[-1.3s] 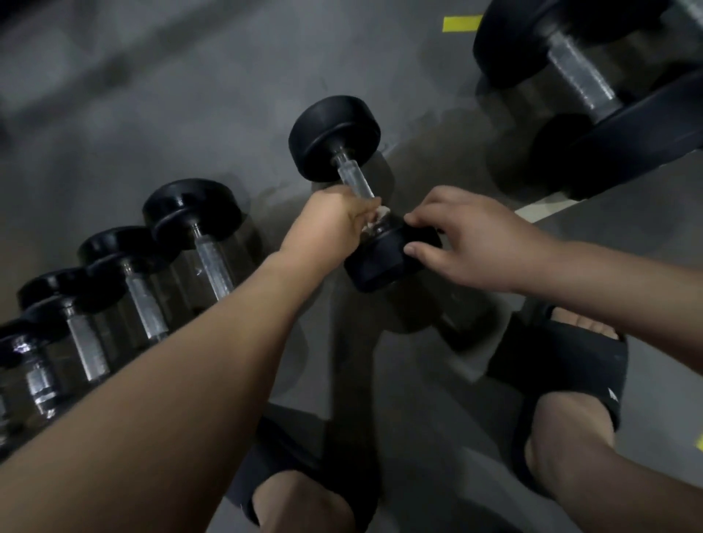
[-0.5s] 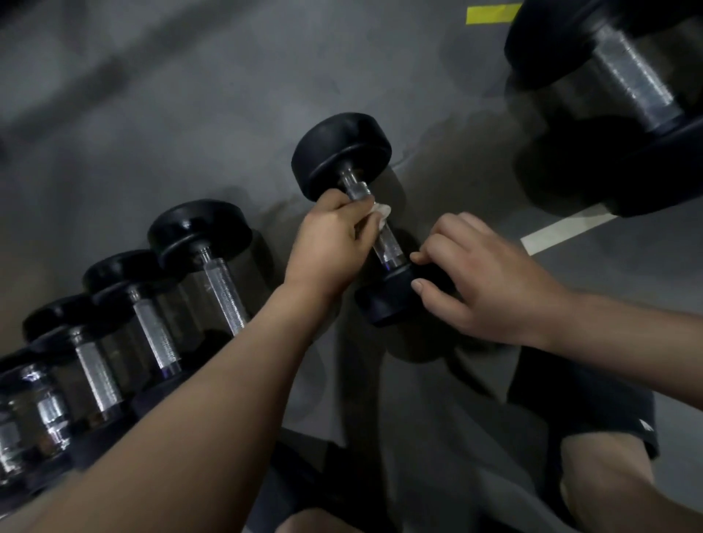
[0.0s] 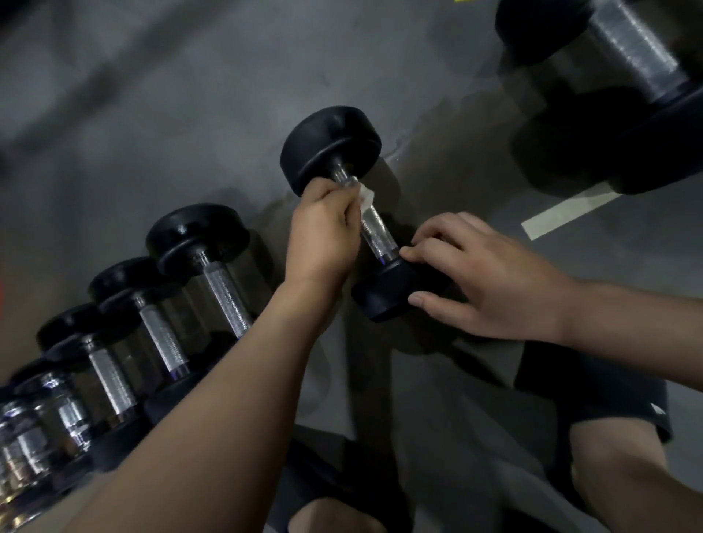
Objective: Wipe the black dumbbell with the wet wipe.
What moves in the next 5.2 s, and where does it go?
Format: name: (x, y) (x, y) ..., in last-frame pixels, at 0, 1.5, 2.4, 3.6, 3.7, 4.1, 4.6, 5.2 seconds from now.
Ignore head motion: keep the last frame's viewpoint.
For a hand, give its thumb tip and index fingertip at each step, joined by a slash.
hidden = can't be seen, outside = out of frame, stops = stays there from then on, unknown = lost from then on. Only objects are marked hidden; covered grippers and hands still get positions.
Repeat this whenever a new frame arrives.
white wet wipe: (365, 197) (364, 186) (364, 248) (333, 216) (338, 233) (323, 224) (313, 221) (327, 261)
black dumbbell with chrome handle: (366, 214) (368, 216) (339, 233) (325, 233) (325, 233) (323, 235) (323, 236) (315, 236)
left hand: (355, 195)/(356, 193) (356, 183)/(356, 176) (361, 248)/(355, 232) (314, 286)/(327, 280) (314, 287)/(325, 280) (312, 291)/(324, 283) (312, 291)/(325, 282) (297, 284)/(306, 286)
right hand: (414, 297)/(409, 256) (437, 294)/(412, 246) (401, 258)/(389, 238) (340, 211)/(332, 210) (347, 227)/(340, 225) (332, 229)/(319, 222) (320, 221)/(308, 217) (345, 254)/(325, 258)

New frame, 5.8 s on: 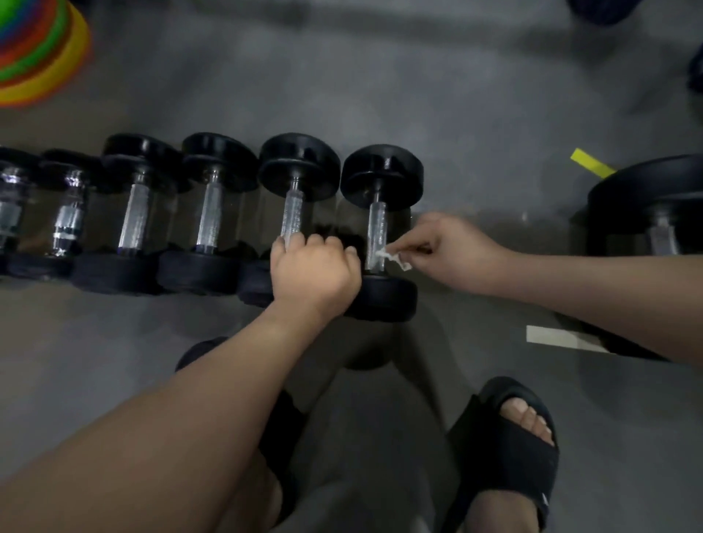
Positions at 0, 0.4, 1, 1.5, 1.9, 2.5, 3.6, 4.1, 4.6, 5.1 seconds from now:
white wet wipe: (393, 257) (372, 259) (380, 220) (378, 229) (383, 227) (387, 232) (389, 213) (388, 246) (382, 261) (375, 263)
left hand: (344, 248)/(327, 259) (352, 251)/(328, 264) (350, 251)/(325, 268) (351, 252)/(326, 270) (351, 251)/(327, 270) (350, 252)/(325, 270) (356, 256)/(325, 272) (356, 256)/(328, 270) (351, 254)/(328, 270) (349, 256)/(325, 271)
right hand: (406, 255)/(391, 247) (381, 263)/(375, 261) (389, 221)/(380, 216) (390, 234)/(385, 229) (389, 230)/(384, 225) (386, 221)/(387, 224) (388, 200)/(388, 214) (384, 241)/(391, 247) (388, 267)/(393, 269) (391, 272)/(376, 275)

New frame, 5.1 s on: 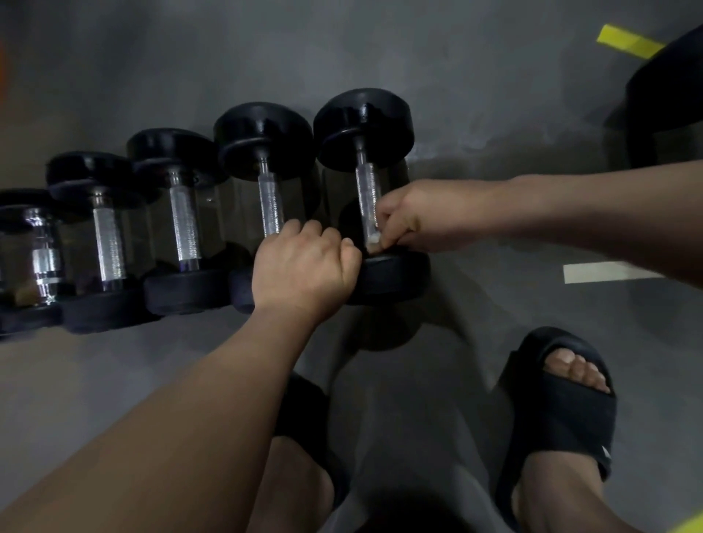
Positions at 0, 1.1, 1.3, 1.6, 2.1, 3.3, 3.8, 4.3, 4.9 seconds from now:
white wet wipe: (375, 240) (381, 203) (366, 173) (370, 213) (377, 193) (381, 186) (380, 190) (380, 179) (348, 179)
left hand: (343, 239)/(321, 260) (346, 238)/(323, 258) (346, 238)/(324, 259) (345, 238)/(322, 259) (358, 198)/(362, 189) (397, 194)/(371, 190) (386, 196)/(374, 176) (382, 171)/(378, 171) (367, 184)/(367, 187)
right hand: (395, 245)/(379, 253) (381, 206)/(376, 208) (364, 168)/(360, 172) (360, 212)/(354, 208) (380, 202)/(384, 178) (406, 277)/(421, 249) (409, 277)/(416, 249) stops

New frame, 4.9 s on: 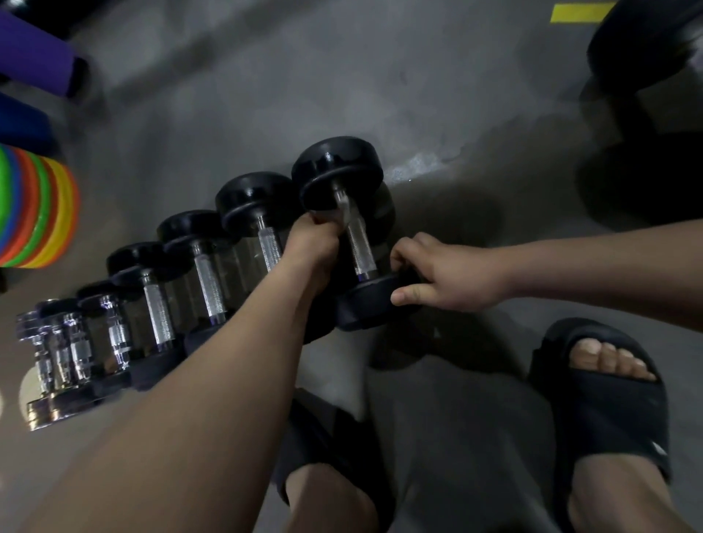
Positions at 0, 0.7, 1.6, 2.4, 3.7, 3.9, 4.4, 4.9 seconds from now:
white wet wipe: (330, 218) (369, 250) (344, 200) (360, 267) outside outside outside outside
left hand: (347, 218)/(350, 220) (369, 217)/(342, 225) (341, 208)/(339, 210) (307, 239)/(320, 240) (569, 83)/(568, 111) (668, 74)/(650, 114) (700, 39)/(679, 76) outside
right hand: (392, 297)/(395, 269) (390, 297)/(397, 269) (360, 192)/(357, 196) (359, 268)/(395, 274) outside outside outside outside

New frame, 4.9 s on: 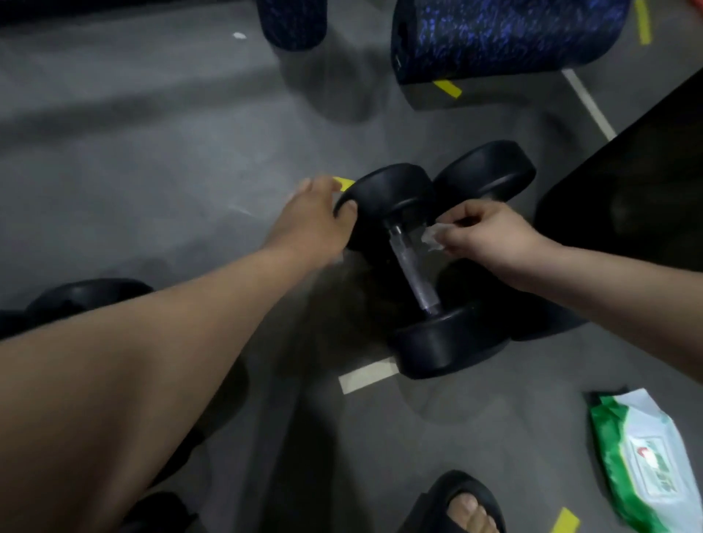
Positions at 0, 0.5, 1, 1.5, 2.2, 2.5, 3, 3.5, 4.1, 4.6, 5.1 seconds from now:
white wet wipe: (435, 235) (421, 237) (420, 249) (408, 239) (399, 237) (411, 260) (423, 288) (428, 304) (396, 249) (407, 276) (379, 252)
large black dumbbell with chrome handle: (413, 269) (413, 272) (414, 272) (414, 274) (413, 274) (412, 272) (412, 271) (410, 270) (413, 276) (405, 274) (392, 283)
left hand: (350, 202)/(340, 193) (362, 168)/(359, 194) (353, 166)/(352, 196) (344, 177)/(350, 195) (341, 180)/(352, 195) (340, 179)/(353, 195) (338, 179)/(351, 192) (337, 180)/(352, 196) (336, 181)/(349, 195) (337, 183)/(356, 189) (334, 170)/(348, 180)
right hand: (434, 235)/(437, 226) (417, 240)/(425, 233) (421, 242)/(422, 233) (411, 243)/(407, 238) (401, 236)/(398, 234) (418, 260)/(406, 252) (426, 287)/(414, 282) (437, 297)/(421, 295) (403, 254)/(393, 243) (412, 277)/(399, 266) (382, 254)/(374, 245)

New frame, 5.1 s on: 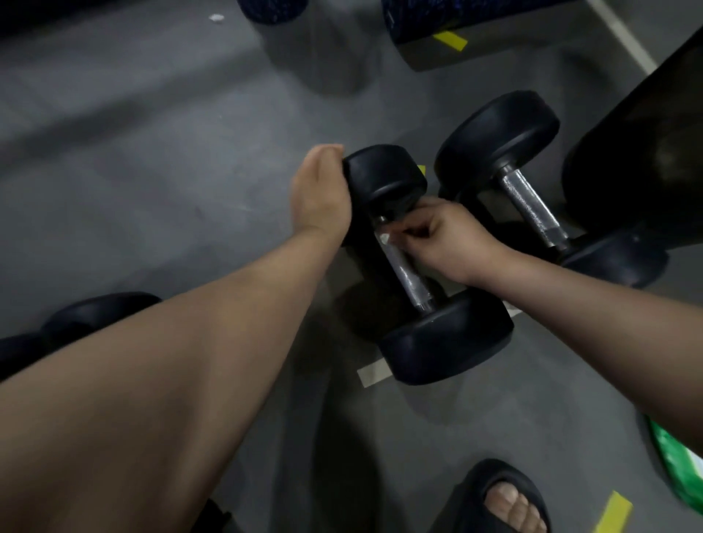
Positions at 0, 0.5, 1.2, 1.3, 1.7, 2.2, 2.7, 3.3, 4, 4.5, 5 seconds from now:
white wet wipe: (386, 236) (386, 244) (386, 253) (380, 237) (387, 266) (412, 307) (382, 263) (389, 277) (396, 287) (411, 290) (390, 293)
large black dumbbell with chrome handle: (404, 267) (401, 268) (393, 269) (393, 269) (393, 269) (391, 267) (394, 270) (391, 270) (382, 276) (379, 275) (367, 279)
left hand: (326, 152)/(344, 161) (323, 163)/(330, 196) (312, 169)/(314, 198) (313, 170)/(314, 197) (311, 166)/(317, 193) (311, 170)/(316, 195) (311, 168)/(317, 197) (307, 168)/(314, 195) (344, 230)/(328, 184) (338, 231)/(321, 188) (322, 242)/(303, 183)
right hand: (389, 238)/(379, 230) (390, 246)/(383, 239) (391, 254)/(383, 246) (379, 238)/(379, 237) (390, 268)/(380, 261) (420, 307)/(406, 305) (388, 260)/(376, 255) (392, 278)/(380, 273) (394, 286)/(389, 278) (409, 285)/(412, 282) (384, 288)/(400, 289)

